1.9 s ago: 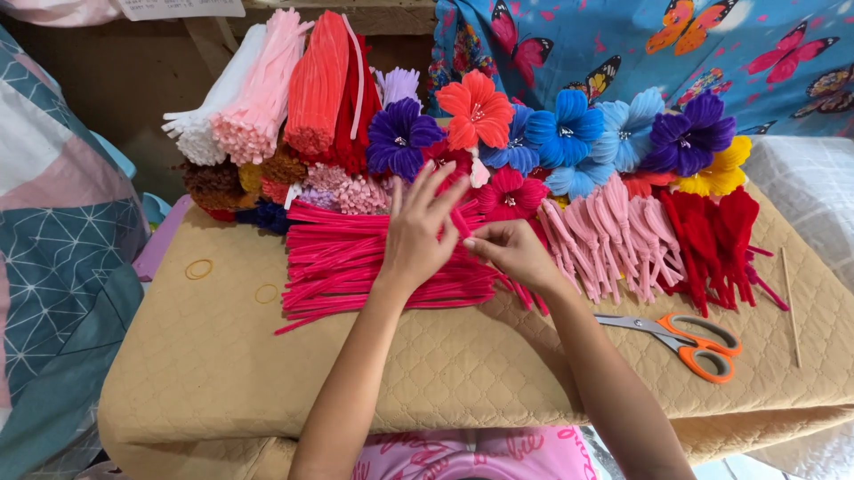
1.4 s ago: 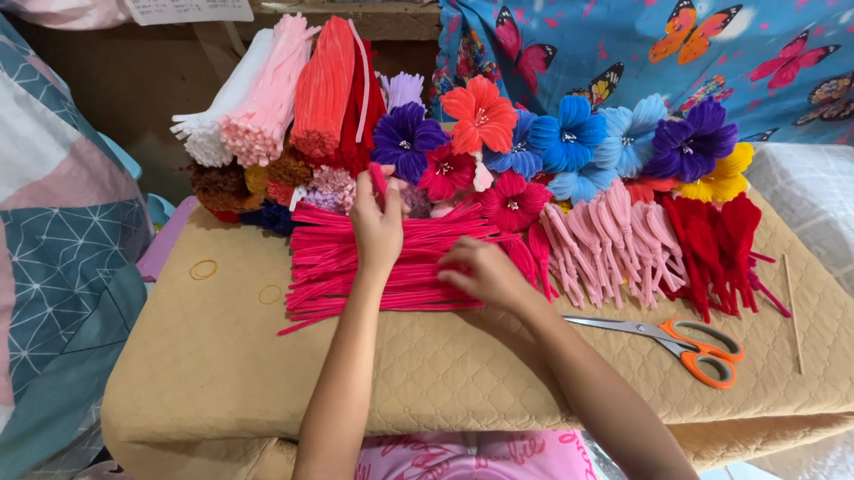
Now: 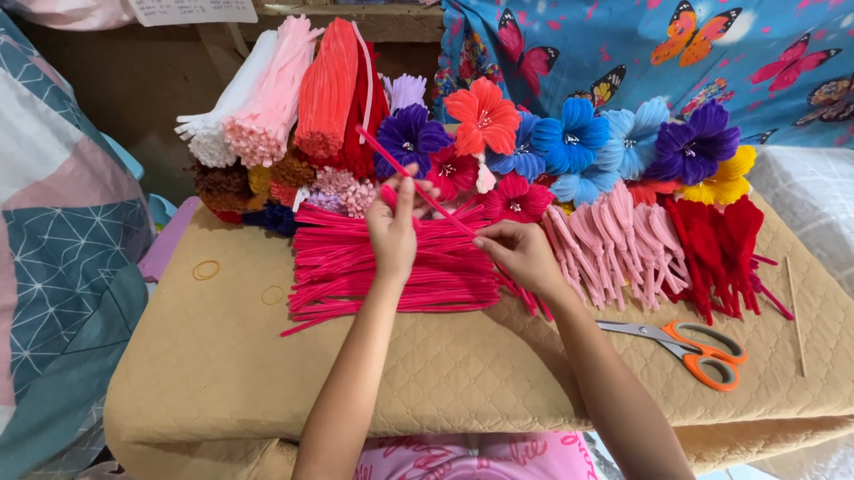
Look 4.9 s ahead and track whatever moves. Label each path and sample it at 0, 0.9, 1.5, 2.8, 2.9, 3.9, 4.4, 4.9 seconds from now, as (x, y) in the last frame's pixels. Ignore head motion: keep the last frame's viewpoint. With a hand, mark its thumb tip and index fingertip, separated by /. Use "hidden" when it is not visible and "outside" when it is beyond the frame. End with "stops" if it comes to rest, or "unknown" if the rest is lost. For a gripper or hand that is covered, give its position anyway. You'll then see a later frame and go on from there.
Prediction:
folded hot pink pipe cleaner piece: (391, 199) (421, 204) (458, 223) (392, 214) (392, 215) (450, 223) (418, 211) (473, 247)
long hot pink pipe cleaner: (447, 215) (512, 240) (482, 262) (438, 206) (438, 210) (498, 199) (459, 221) (500, 273)
left hand: (408, 182)/(416, 168) (438, 195)/(446, 188) (485, 216)/(485, 213) (396, 190)/(405, 179) (395, 190)/(404, 181) (475, 217)/(478, 219) (443, 200)/(446, 199) (505, 252)/(505, 253)
right hand: (475, 244)/(472, 234) (564, 185)/(565, 186) (484, 229)/(484, 217) (471, 234)/(473, 220) (470, 232)/(470, 224) (494, 215)/(492, 214) (489, 230)/(492, 222) (527, 200)/(519, 200)

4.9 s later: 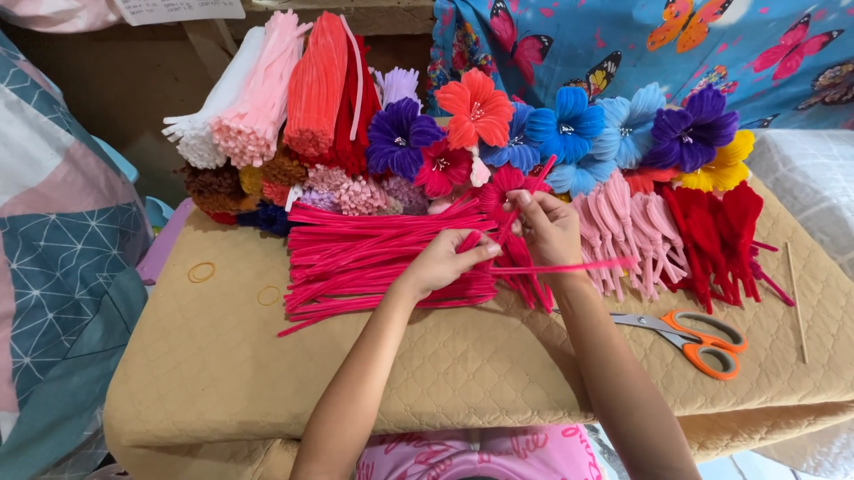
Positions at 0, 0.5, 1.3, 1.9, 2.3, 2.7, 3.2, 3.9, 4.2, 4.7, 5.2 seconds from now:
folded hot pink pipe cleaner piece: (468, 243) (451, 231) (437, 226) (441, 237) (442, 230) (441, 237) (453, 245) (463, 247) (458, 249) (457, 249) (456, 256)
long hot pink pipe cleaner: (496, 268) (512, 284) (548, 309) (548, 312) (546, 314) (543, 314) (536, 309) (499, 284) (488, 246) (475, 241) (464, 250)
left hand: (501, 247)/(501, 248) (455, 205)/(470, 206) (442, 197)/(466, 200) (458, 216)/(449, 202) (453, 204)/(453, 197) (459, 212)/(456, 197) (479, 234)/(475, 209) (487, 257)/(491, 237) (470, 250)/(478, 240) (457, 242)/(463, 259) (458, 255)/(455, 267)
right hand: (522, 193)/(514, 194) (503, 210)/(503, 213) (496, 239)/(492, 242) (494, 240)/(492, 246) (484, 243)/(485, 251) (485, 243)/(485, 250) (482, 242)/(479, 246) (516, 199)/(512, 199) (562, 177)/(567, 169) (460, 261)/(460, 235) (469, 266)/(457, 244)

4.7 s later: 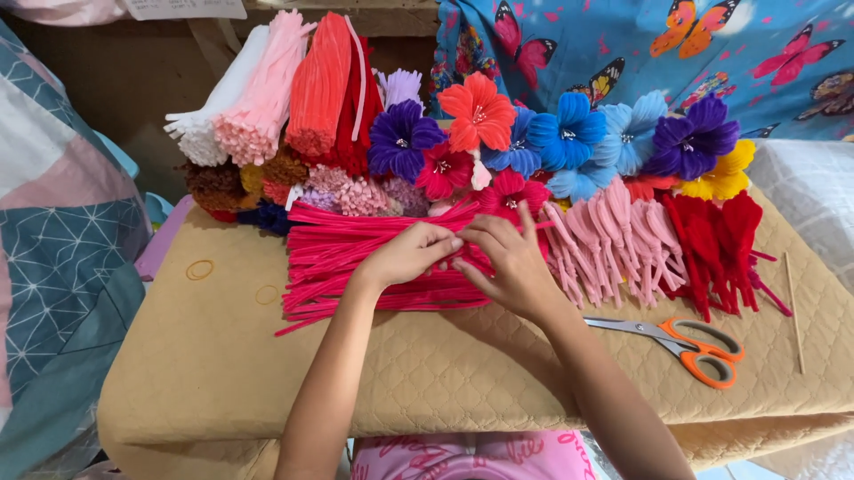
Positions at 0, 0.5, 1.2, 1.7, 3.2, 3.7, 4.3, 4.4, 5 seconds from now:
folded hot pink pipe cleaner piece: (456, 251) (455, 257) (458, 261) (454, 269) (449, 262) stops
long hot pink pipe cleaner: (475, 243) (463, 252) (466, 258) (470, 265) (473, 263) (483, 253) (493, 260) (494, 261) (479, 254)
left hand: (457, 244)/(462, 260) (458, 256)/(455, 268) (454, 259)/(445, 273) (455, 272)/(459, 274) (452, 259)/(452, 266) (459, 273)/(454, 277) (472, 267)/(466, 269) (469, 267)/(467, 272) (474, 265)/(463, 277)
right hand: (460, 262)/(460, 236) (468, 267)/(457, 246) (472, 261)/(464, 254) (470, 265)/(467, 265) (470, 263)/(464, 260) (469, 266)/(478, 272) (482, 261)/(477, 254) (483, 263)/(479, 255) (480, 262)/(486, 269)

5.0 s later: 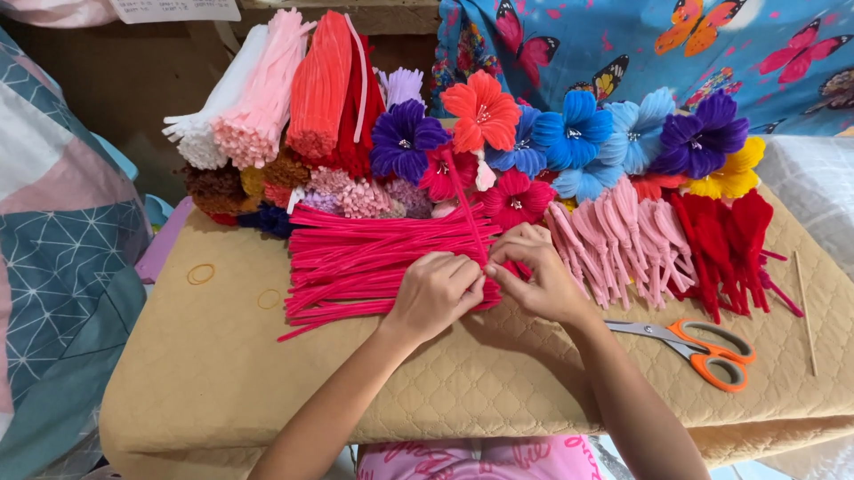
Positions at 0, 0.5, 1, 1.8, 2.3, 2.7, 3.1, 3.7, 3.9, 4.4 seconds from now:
folded hot pink pipe cleaner piece: (454, 269) (455, 266) (450, 255) (461, 249) (462, 248) (445, 260) (458, 270) (476, 264) (478, 270) (477, 278)
long hot pink pipe cleaner: (484, 261) (475, 243) (437, 214) (428, 217) (431, 225) (444, 225) (463, 261) (485, 262) (481, 265) (474, 283)
left hand: (480, 273)/(468, 285) (460, 239)/(455, 240) (437, 228)/(433, 233) (439, 229)/(435, 229) (445, 232)/(437, 232) (450, 244)/(397, 200) (478, 280)/(442, 202) (477, 256)/(467, 238) (487, 276)/(482, 282) (495, 294)/(471, 321)
right hand: (486, 270)/(492, 276) (540, 249)/(533, 240) (467, 275)/(464, 274) (485, 267)/(482, 255) (434, 298)/(433, 299) (462, 316)/(460, 316) (479, 270)/(478, 269) (481, 263)/(483, 261) (489, 259)/(487, 258) (487, 259)/(484, 259)

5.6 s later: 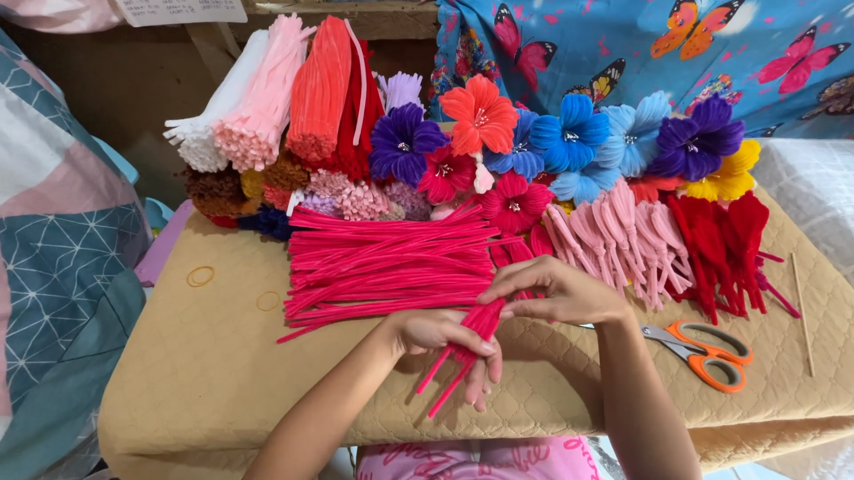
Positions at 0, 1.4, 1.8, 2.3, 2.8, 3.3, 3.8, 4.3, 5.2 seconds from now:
folded hot pink pipe cleaner piece: (478, 327) (427, 261) (422, 263) (411, 261) (407, 260) (409, 262) (411, 266) (443, 291) (443, 313)
long hot pink pipe cleaner: (467, 340) (435, 265) (430, 267) (419, 265) (415, 264) (417, 267) (419, 271) (452, 294) (451, 313)
left hand: (493, 354)/(493, 383) (458, 250)/(472, 209) (449, 248)/(466, 206) (435, 243)/(445, 200) (430, 241)/(440, 200) (435, 244)/(450, 203) (444, 248)/(457, 203) (432, 258)/(457, 270) (464, 304)/(469, 308)
right hand: (502, 319)/(478, 304) (461, 264)/(461, 254) (460, 265)/(456, 255) (450, 283)/(450, 250) (451, 281)/(450, 253) (455, 275)/(451, 256) (461, 272)/(456, 264) (483, 278)/(479, 275) (473, 296)/(473, 295)

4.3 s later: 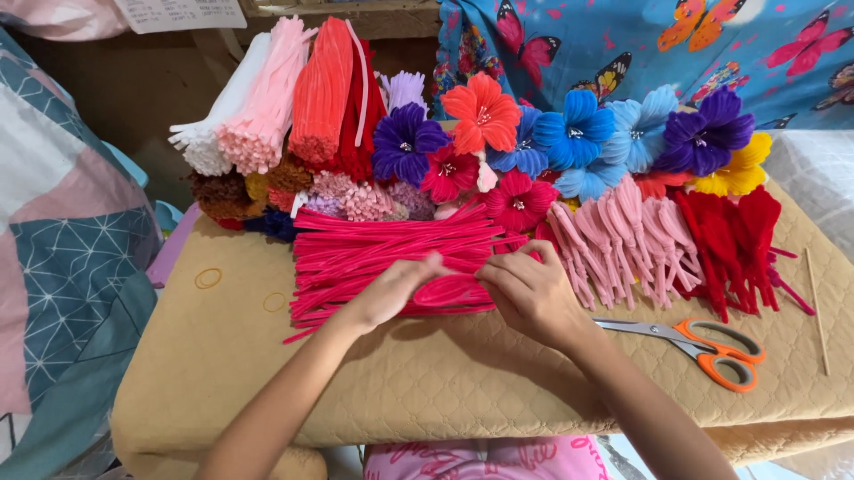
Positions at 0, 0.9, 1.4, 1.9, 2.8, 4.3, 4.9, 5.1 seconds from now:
folded hot pink pipe cleaner piece: (444, 291) (445, 313) (453, 298) (452, 273) (471, 285) (472, 295) (451, 289) (467, 286)
long hot pink pipe cleaner: (454, 293) (453, 313) (478, 299) (475, 272) (480, 286) (490, 303) (468, 291) (471, 288)
left hand: (434, 257)/(459, 269) (466, 303)/(471, 307) (468, 310)/(466, 316) (469, 272)/(457, 280) (473, 299)/(461, 305) (465, 306)/(457, 312) (459, 294)/(465, 294) (459, 286)/(448, 294)
right hand: (485, 277)/(480, 274) (475, 295)/(475, 294) (495, 297)/(488, 302) (475, 297)/(473, 293) (482, 275)/(479, 273) (478, 296)/(480, 302) (476, 277)/(476, 274) (480, 278)/(474, 280)

